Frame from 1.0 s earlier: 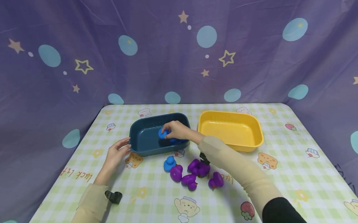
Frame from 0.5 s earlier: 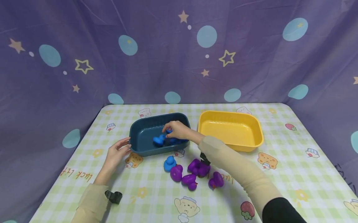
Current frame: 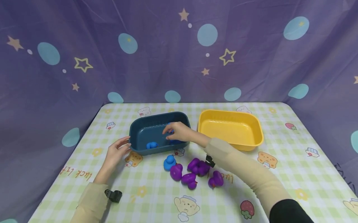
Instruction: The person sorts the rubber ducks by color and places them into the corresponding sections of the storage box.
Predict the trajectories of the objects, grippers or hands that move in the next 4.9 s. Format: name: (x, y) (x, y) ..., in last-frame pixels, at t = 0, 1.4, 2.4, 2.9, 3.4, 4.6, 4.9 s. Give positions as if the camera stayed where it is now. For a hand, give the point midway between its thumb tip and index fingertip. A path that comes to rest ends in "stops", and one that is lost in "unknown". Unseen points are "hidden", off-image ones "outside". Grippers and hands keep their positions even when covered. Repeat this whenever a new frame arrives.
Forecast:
right hand: (161, 137) (161, 151) (164, 160) stops

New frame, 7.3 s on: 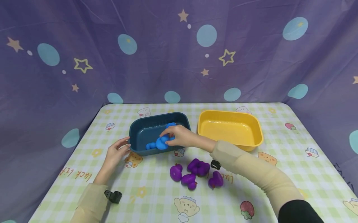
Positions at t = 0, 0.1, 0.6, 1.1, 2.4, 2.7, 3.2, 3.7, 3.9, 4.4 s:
blue rubber duck: (162, 143) (162, 142) (162, 138) (162, 135) (165, 137) stops
left hand: (125, 141) (125, 141) (126, 141) (125, 141) (126, 141) (125, 141) (126, 141) (124, 139) (128, 138) (152, 147)
right hand: (159, 141) (159, 140) (158, 135) (158, 132) (163, 132) (165, 133) (172, 134) (187, 132) (197, 130) (225, 129)

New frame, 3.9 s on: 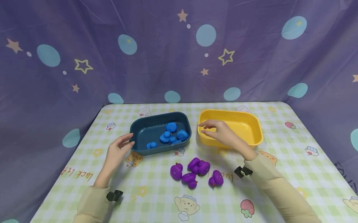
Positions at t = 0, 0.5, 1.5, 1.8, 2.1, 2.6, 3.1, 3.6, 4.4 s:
purple rubber duck: (176, 172) (176, 172) (176, 172) (176, 172) (176, 172) (177, 172) (176, 173) (177, 173) (185, 155)
left hand: (129, 138) (152, 146) (171, 164) (172, 168) (173, 170) (174, 170) (175, 170) (174, 170) (181, 153)
right hand: (197, 129) (225, 128) (251, 134) (253, 138) (254, 141) (254, 142) (254, 142) (255, 140) (256, 137)

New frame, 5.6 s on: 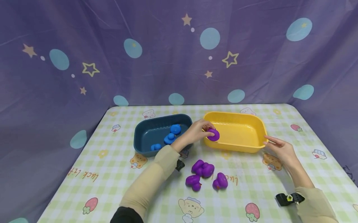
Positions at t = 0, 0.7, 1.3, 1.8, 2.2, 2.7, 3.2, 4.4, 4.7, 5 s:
purple rubber duck: (213, 134) (220, 130) (212, 131) stops
left hand: (210, 132) (216, 128) (215, 126) (213, 131) (210, 141) (204, 154) (198, 163) (196, 170) (196, 169) (195, 167)

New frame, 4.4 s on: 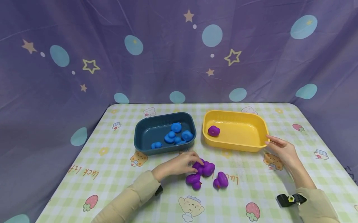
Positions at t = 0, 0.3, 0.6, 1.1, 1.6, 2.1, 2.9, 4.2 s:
purple rubber duck: (199, 167) (199, 167) (198, 165) (196, 163) (197, 162) (202, 157) (210, 149) (224, 132)
left hand: (197, 169) (196, 168) (196, 166) (194, 165) (194, 163) (199, 159) (207, 152) (221, 135)

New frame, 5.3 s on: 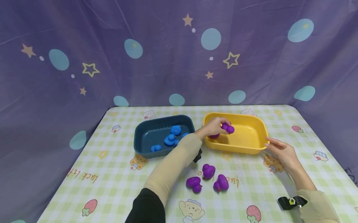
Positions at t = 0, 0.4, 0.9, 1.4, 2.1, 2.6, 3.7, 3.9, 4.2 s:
purple rubber duck: (228, 128) (226, 127) (229, 135) stops
left hand: (225, 130) (223, 129) (218, 125) (217, 129) (215, 140) (213, 151) (203, 165) (202, 166) (202, 168)

